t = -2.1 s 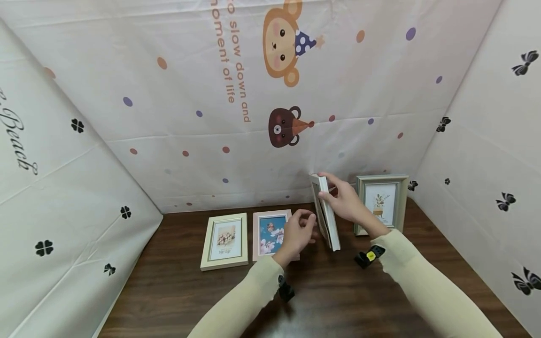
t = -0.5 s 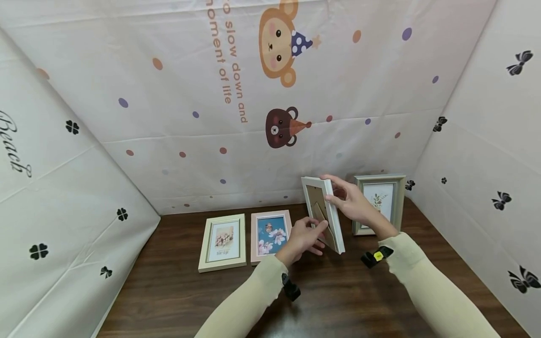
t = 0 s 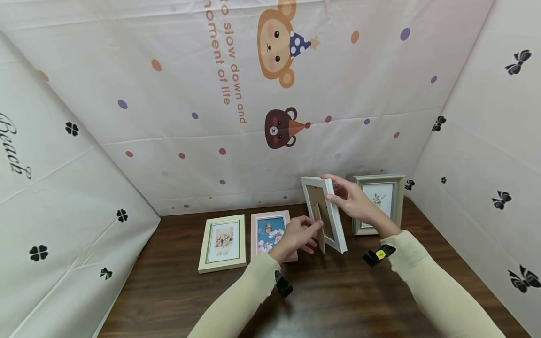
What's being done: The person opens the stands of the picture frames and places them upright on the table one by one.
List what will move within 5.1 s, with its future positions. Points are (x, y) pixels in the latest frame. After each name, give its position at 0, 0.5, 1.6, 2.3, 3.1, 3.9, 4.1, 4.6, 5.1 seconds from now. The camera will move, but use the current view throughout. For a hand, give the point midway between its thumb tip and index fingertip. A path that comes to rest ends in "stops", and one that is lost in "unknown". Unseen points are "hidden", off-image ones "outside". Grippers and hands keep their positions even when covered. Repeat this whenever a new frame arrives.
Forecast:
left hand: (323, 225) (315, 225) (312, 207) (328, 216) (323, 222) (299, 219) (299, 219) (302, 218) (304, 218)
right hand: (327, 186) (326, 187) (322, 182) (313, 183) (320, 183) (339, 203) (339, 204) (344, 207) (347, 210)

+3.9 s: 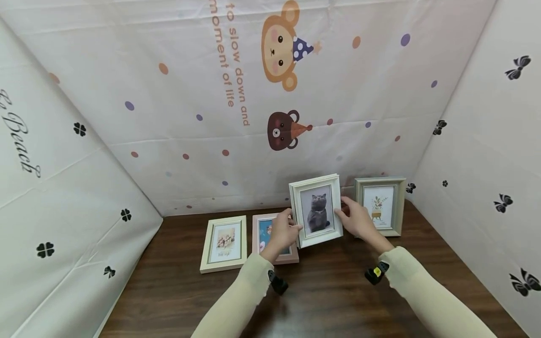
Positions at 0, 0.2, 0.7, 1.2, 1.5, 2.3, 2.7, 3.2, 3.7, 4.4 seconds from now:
left hand: (300, 219) (300, 220) (304, 219) (306, 219) (307, 219) (307, 215) (308, 215) (305, 215) (286, 214) (259, 220)
right hand: (340, 204) (340, 206) (345, 209) (348, 211) (349, 209) (349, 207) (349, 208) (350, 205) (335, 211) (301, 221)

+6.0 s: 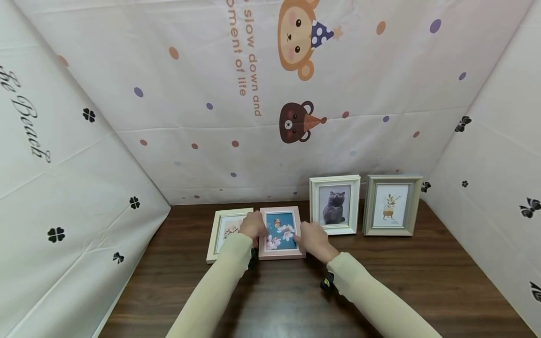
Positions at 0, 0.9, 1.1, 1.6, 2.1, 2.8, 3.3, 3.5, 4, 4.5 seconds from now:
pink picture frame with blue flower picture: (281, 232) (281, 232) (281, 232) (282, 229) (279, 215) stops
left hand: (266, 229) (267, 231) (267, 234) (267, 236) (264, 221) (262, 215) (262, 214) (263, 214) (264, 218) (265, 221)
right hand: (299, 243) (299, 245) (298, 244) (300, 235) (302, 221) (302, 215) stops

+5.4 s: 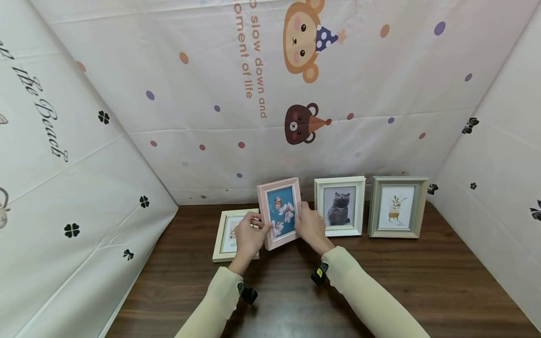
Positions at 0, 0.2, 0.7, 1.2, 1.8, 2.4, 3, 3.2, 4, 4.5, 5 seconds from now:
right hand: (300, 209) (299, 209) (299, 208) (299, 208) (297, 199) (284, 188) (273, 190) (271, 191) (269, 190) (271, 189) (276, 187)

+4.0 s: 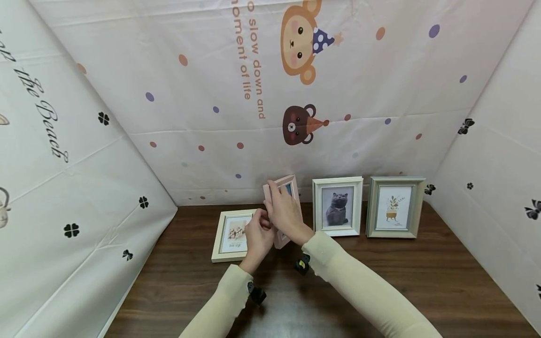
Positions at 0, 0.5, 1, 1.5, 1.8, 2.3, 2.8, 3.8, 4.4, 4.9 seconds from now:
left hand: (275, 222) (277, 222) (273, 219) (280, 221) (281, 220) (286, 223) (286, 224) (284, 225) (279, 225) (276, 224)
right hand: (267, 191) (269, 189) (275, 188) (283, 189) (285, 192) stops

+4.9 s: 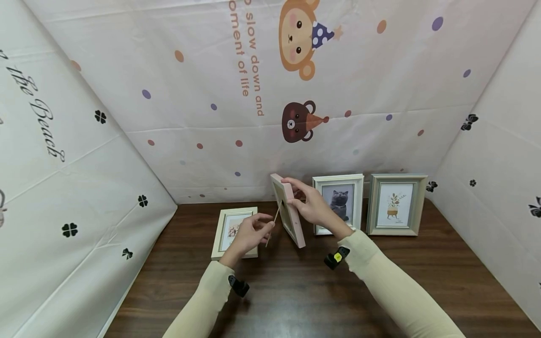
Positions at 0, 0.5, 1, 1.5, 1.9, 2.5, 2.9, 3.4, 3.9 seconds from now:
pink picture frame with blue flower picture: (288, 210) (286, 210) (287, 208) (286, 208) (285, 208) (283, 210) (281, 210) (278, 205) (282, 206)
left hand: (275, 222) (274, 221) (275, 207) (289, 215) (292, 226) (290, 228) (287, 229) (277, 224) (267, 224)
right hand: (286, 191) (284, 189) (283, 186) (280, 186) (278, 187) (276, 190) (278, 189) (293, 193) (302, 195)

